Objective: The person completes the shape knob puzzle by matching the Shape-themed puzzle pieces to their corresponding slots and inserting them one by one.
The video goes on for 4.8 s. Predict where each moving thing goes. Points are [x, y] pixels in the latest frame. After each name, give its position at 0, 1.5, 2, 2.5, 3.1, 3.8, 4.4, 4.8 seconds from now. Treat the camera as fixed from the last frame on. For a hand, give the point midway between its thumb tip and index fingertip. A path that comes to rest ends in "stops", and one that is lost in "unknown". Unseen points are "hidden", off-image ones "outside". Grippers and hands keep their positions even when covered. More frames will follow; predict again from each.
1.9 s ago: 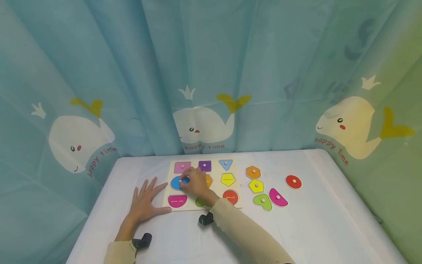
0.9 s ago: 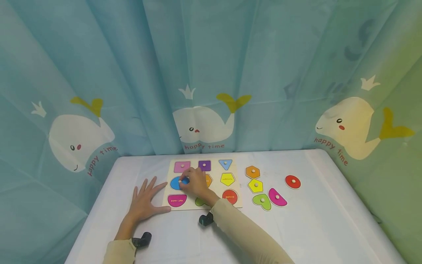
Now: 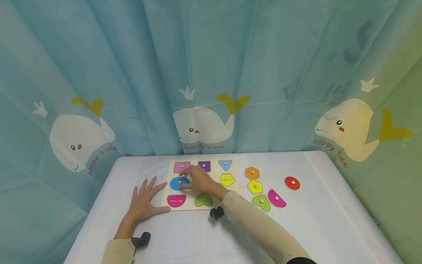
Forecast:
right hand: [179, 182] [238, 166] [251, 167] [252, 171] stops

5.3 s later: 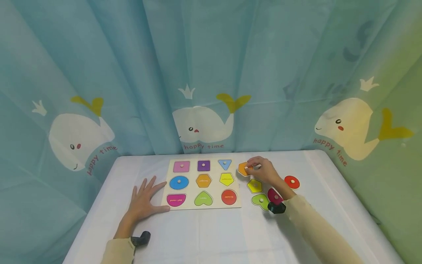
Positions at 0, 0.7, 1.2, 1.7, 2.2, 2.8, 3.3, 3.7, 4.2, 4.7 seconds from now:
orange hexagon puzzle piece: [245, 169] [226, 171] [213, 175] [206, 179] stops
right hand: [246, 169] [226, 171] [213, 176] [205, 180] [204, 181] [203, 181] [203, 181] [203, 181] [208, 177] [228, 175]

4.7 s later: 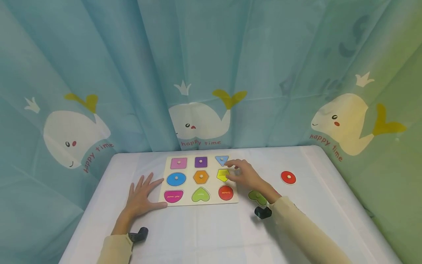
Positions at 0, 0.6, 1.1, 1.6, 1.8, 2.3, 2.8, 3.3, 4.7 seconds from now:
yellow pentagon puzzle piece: [251, 182] [251, 182] [252, 181] [252, 181] [252, 181] [252, 181] [248, 173] [240, 169] [224, 175]
right hand: [225, 172] [249, 177] [252, 182] [252, 182] [252, 183] [252, 182] [248, 173] [240, 170] [223, 175]

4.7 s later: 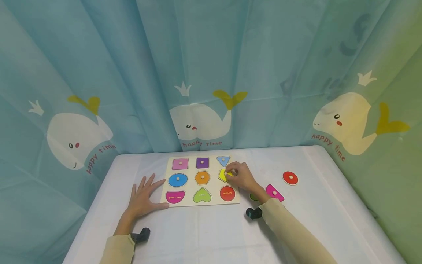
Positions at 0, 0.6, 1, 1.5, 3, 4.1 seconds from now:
right hand: [225, 175] [224, 176] [224, 176] [225, 176] [269, 188] [274, 194]

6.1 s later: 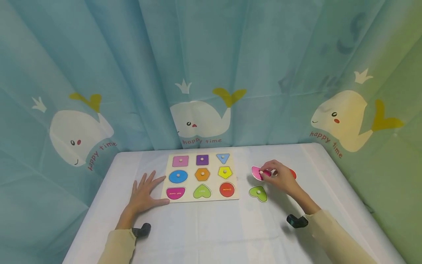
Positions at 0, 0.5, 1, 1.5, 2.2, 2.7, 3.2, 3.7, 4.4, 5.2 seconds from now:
magenta semicircle puzzle piece: [260, 175] [242, 168] [220, 169] [200, 174] [179, 187] [177, 191] stops
right hand: [261, 174] [241, 168] [219, 169] [198, 173] [178, 187] [175, 190] stops

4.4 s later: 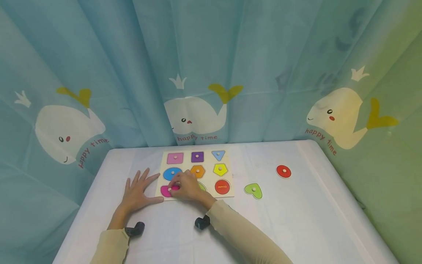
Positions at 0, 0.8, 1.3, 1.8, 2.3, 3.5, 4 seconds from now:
right hand: [169, 191] [168, 191] [175, 184] [198, 180] [228, 179] [254, 191] [254, 192]

